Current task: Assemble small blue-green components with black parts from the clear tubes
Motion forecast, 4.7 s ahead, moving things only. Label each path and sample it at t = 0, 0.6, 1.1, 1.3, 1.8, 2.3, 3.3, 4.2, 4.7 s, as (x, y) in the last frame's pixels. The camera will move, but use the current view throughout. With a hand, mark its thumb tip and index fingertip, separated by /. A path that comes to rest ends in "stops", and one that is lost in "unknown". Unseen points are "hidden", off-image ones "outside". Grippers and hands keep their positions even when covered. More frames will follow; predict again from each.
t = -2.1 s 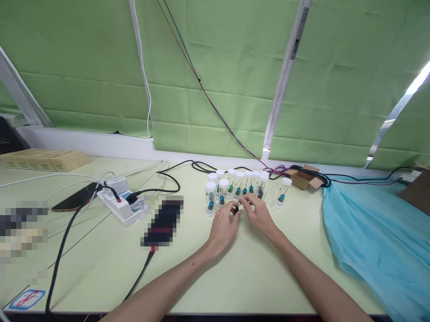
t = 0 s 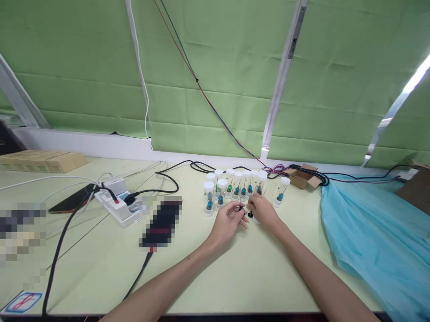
thin white swab stick: (249, 207) (243, 201) (238, 208) (239, 208) (239, 207) (239, 207) (240, 204) (255, 210) (255, 211)
right hand: (251, 204)/(250, 208) (247, 199)/(246, 203) (237, 206)/(238, 211) (238, 207)/(238, 211) (238, 206)/(238, 210) (238, 207)/(238, 210) (243, 201)/(241, 205) (259, 209)/(256, 213) (260, 209)/(256, 212)

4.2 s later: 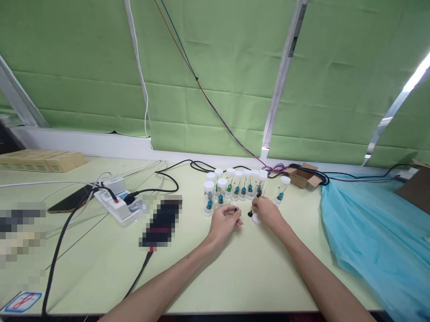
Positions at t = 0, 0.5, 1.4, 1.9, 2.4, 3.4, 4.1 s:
thin white swab stick: (255, 209) (255, 210) (248, 195) (243, 196) (241, 202) stops
right hand: (259, 208)/(256, 213) (260, 209)/(256, 212) (248, 197)/(245, 195) (248, 195)/(241, 194) (246, 197)/(244, 201) (243, 199)/(243, 204) (242, 199)/(240, 204)

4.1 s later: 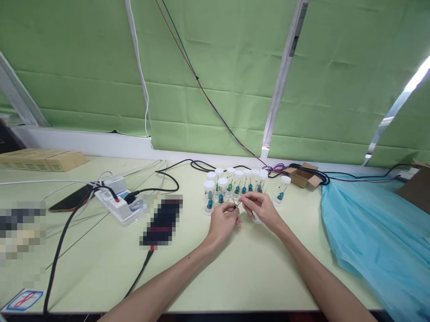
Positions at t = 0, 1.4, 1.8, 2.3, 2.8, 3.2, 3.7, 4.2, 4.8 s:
left hand: (241, 207)/(241, 208) (241, 203)/(240, 201) (242, 203)/(240, 201) (241, 204)/(239, 200) (240, 204)/(241, 197) (242, 204)/(243, 197) (242, 205)/(244, 200) (240, 202)/(239, 200) (240, 202)/(238, 200)
right hand: (243, 199)/(240, 203) (247, 199)/(245, 202) (249, 197)/(248, 203) (253, 191)/(249, 200) (253, 190)/(250, 200) (253, 189)/(249, 197) (252, 189)/(249, 196) (251, 190)/(248, 192) (248, 193)/(250, 198)

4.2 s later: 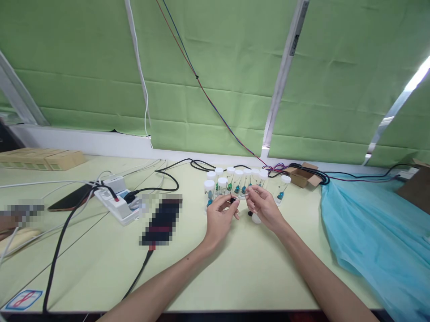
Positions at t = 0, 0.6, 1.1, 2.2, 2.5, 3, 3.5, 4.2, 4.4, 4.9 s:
right hand: (251, 190)/(248, 192) (248, 192)/(250, 198) (248, 192)/(253, 202) (248, 193)/(243, 192) (249, 192)/(248, 197) (250, 191)/(257, 203) (251, 189)/(252, 199) (248, 192)/(252, 199) (248, 192)/(254, 202) (248, 193)/(258, 204)

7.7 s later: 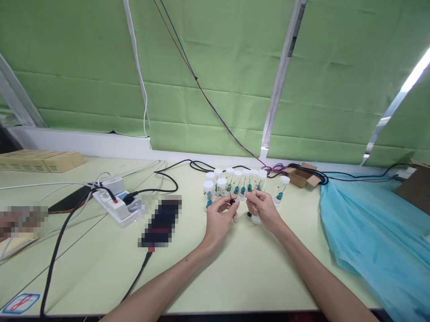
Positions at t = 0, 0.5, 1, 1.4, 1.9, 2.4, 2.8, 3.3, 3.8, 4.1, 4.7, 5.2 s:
right hand: (247, 193)/(254, 204) (248, 192)/(252, 201) (247, 195)/(244, 196) (249, 192)/(252, 202) (247, 192)/(257, 206) (248, 192)/(244, 191) (246, 193)/(247, 200) (246, 193)/(251, 205) (248, 194)/(243, 192) (247, 194)/(244, 197) (248, 192)/(254, 205) (248, 191)/(248, 196)

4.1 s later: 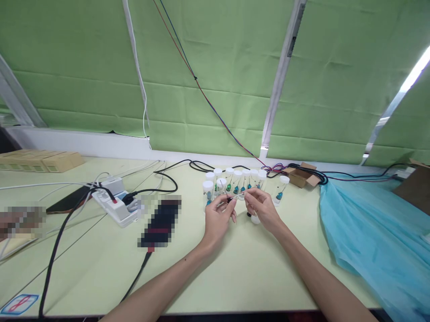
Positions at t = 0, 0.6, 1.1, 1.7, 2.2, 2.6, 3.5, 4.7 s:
small black component with thin metal stem: (229, 199) (234, 202) (230, 200) (231, 201) (232, 202) (228, 199) (234, 203) (237, 204)
left hand: (237, 200)/(236, 200) (242, 204)/(240, 202) (239, 202)/(237, 201) (239, 201)/(237, 200) (240, 203)/(239, 202) (237, 199)/(234, 201) (242, 204)/(241, 202) (240, 208)/(245, 205)
right hand: (247, 194)/(244, 197) (248, 192)/(253, 204) (248, 191)/(247, 195) (245, 194)/(249, 202) (246, 193)/(252, 205) (245, 195)/(243, 195) (247, 191)/(254, 204) (243, 195)/(255, 205)

